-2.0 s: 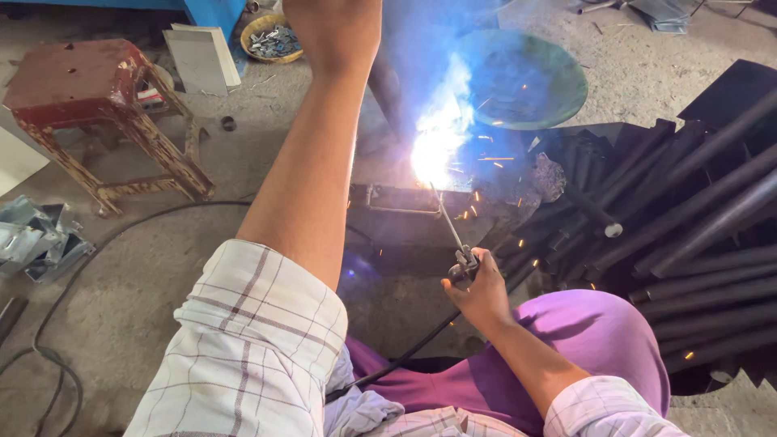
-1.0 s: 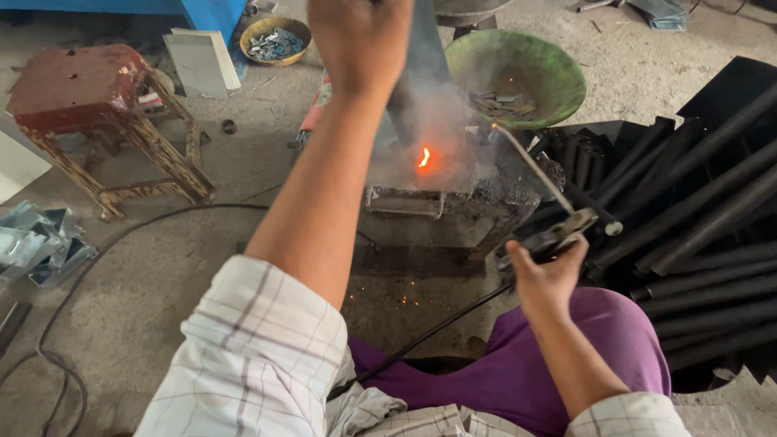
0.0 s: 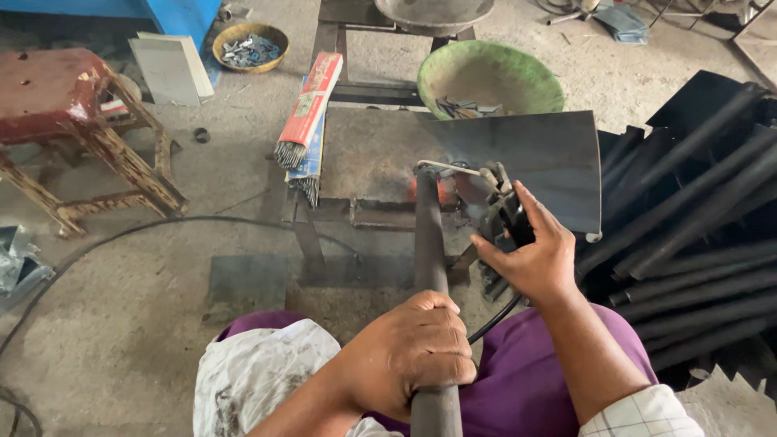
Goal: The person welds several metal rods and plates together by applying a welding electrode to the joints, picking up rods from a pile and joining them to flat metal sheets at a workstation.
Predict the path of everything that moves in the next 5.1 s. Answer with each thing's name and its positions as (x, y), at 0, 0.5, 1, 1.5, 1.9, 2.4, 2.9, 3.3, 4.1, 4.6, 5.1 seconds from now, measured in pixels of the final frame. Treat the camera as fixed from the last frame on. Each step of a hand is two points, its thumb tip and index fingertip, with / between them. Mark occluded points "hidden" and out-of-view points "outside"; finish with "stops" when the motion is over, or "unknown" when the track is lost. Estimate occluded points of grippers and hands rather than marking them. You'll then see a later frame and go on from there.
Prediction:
metal hoe with pipe handle and flat blade: (437, 218) (441, 214) (441, 216) (428, 213) (429, 214) (424, 218) stops
left hand: (450, 401)/(459, 379) (458, 409)/(461, 394) (458, 410)/(458, 390) (443, 384)/(453, 364) (450, 389)/(455, 367) (441, 394)/(454, 369) (439, 388)/(446, 368) (434, 385)/(443, 361) (430, 385)/(437, 358) (430, 387)/(430, 351) (431, 377)/(423, 346)

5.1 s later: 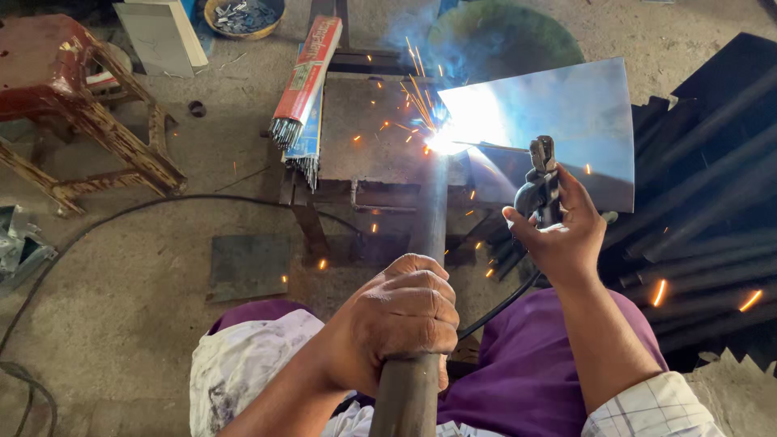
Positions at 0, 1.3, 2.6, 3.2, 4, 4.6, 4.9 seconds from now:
welding electrode holder with rod: (541, 189) (538, 195) (539, 200) (541, 209) stops
metal hoe with pipe handle and flat blade: (437, 204) (446, 185) (450, 191) (462, 204) (463, 215) stops
left hand: (456, 383)/(447, 351) (433, 333)/(423, 332) (442, 343)/(434, 343) (466, 413)/(461, 406) (459, 427)/(463, 407) (464, 420)/(463, 405) (460, 418)/(467, 403)
right hand: (507, 212)/(548, 166) (507, 220)/(546, 172) (504, 217)/(554, 171) (509, 232)/(551, 179) stops

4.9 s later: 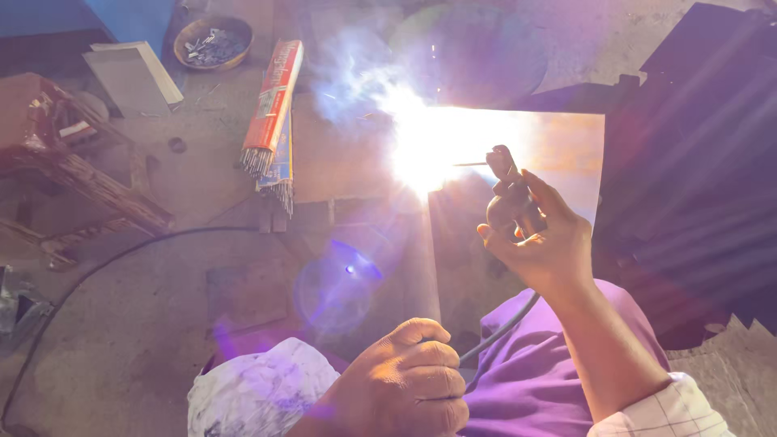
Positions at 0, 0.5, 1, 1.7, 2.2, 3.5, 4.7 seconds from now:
welding electrode holder with rod: (512, 199) (512, 198) (516, 202) (511, 205) (508, 205) (572, 199) outside
left hand: (455, 431)/(459, 414) (453, 435)/(456, 419) (451, 427)/(453, 413) outside/(459, 409) (454, 436)/(452, 410) (464, 416)/(447, 393) unknown
right hand: (486, 229)/(521, 170) (486, 230)/(522, 172) (485, 228)/(527, 170) (481, 233)/(519, 177) (480, 235)/(516, 177) (530, 223)/(582, 173) outside

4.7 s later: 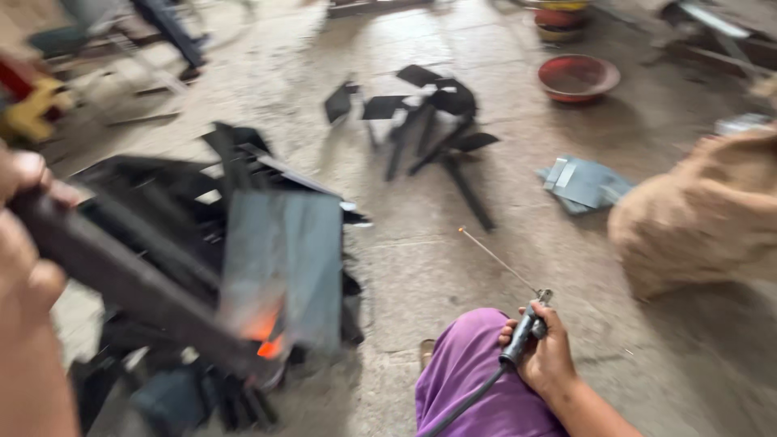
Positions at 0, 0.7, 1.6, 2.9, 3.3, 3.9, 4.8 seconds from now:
welding electrode holder with rod: (522, 334) (527, 335) (528, 329) hidden hidden (427, 353) outside
metal hoe with pipe handle and flat blade: hidden (140, 256) (140, 256) (61, 216) outside outside outside

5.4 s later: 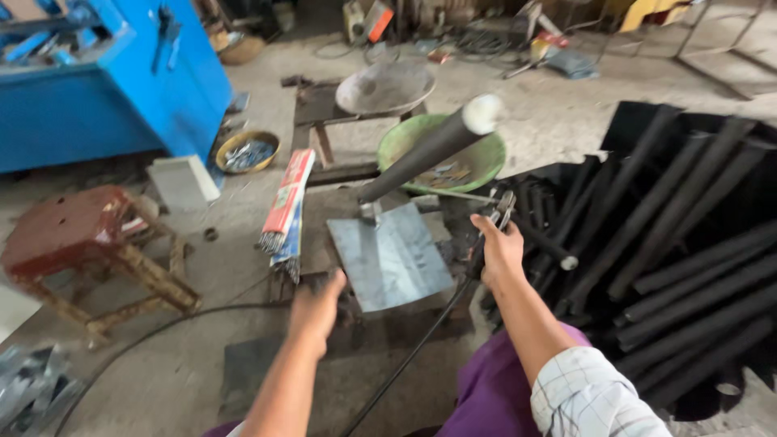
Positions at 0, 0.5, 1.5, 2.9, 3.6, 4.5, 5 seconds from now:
welding electrode holder with rod: (489, 234) (373, 263) (359, 262) (363, 259) stops
metal hoe with pipe handle and flat blade: (401, 188) (377, 192) (379, 197) stops
left hand: (340, 273)/(340, 289) (357, 311)/(361, 322) (368, 310)/(367, 322) (372, 317)/(373, 317) (371, 316)/(368, 321) (367, 316)/(367, 320) (366, 317)/(368, 314)
right hand: (474, 218)/(483, 222) (371, 290)/(373, 234) (362, 290)/(358, 242) (362, 289)/(363, 240) (360, 288)/(368, 239) stops

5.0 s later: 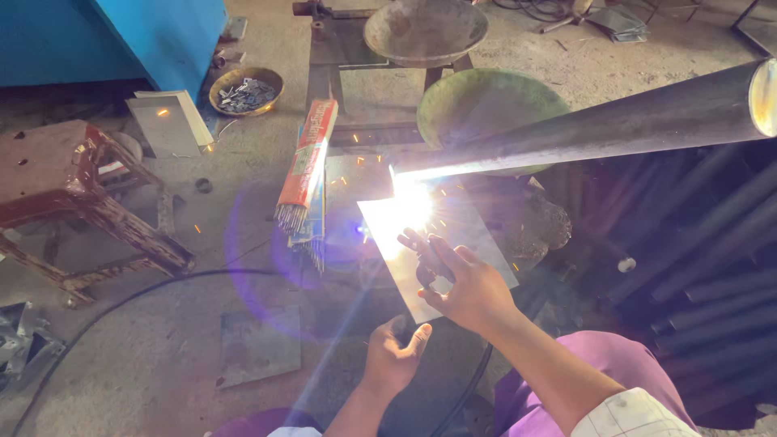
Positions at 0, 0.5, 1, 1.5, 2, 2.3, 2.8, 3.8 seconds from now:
welding electrode holder with rod: (430, 259) (430, 256) (432, 257) (513, 222) (504, 225) (503, 220) (501, 217) (489, 213)
metal hoe with pipe handle and flat blade: (459, 172) (459, 173) (452, 173) (457, 175) (449, 188) (417, 195) (380, 187) (373, 181)
left hand: (427, 326)/(426, 320) (430, 328)/(427, 328) (431, 335)/(416, 342) (410, 310)/(410, 322) (397, 309)/(399, 324) (393, 310)/(396, 327) (370, 315)/(368, 330) (372, 323)/(366, 324)
right hand: (422, 296)/(437, 235) (422, 295)/(438, 235) (426, 291)/(437, 232) (493, 217)/(517, 205) (490, 218)/(504, 210) (489, 222)/(504, 211) (482, 222)/(501, 208) (473, 221)/(487, 206)

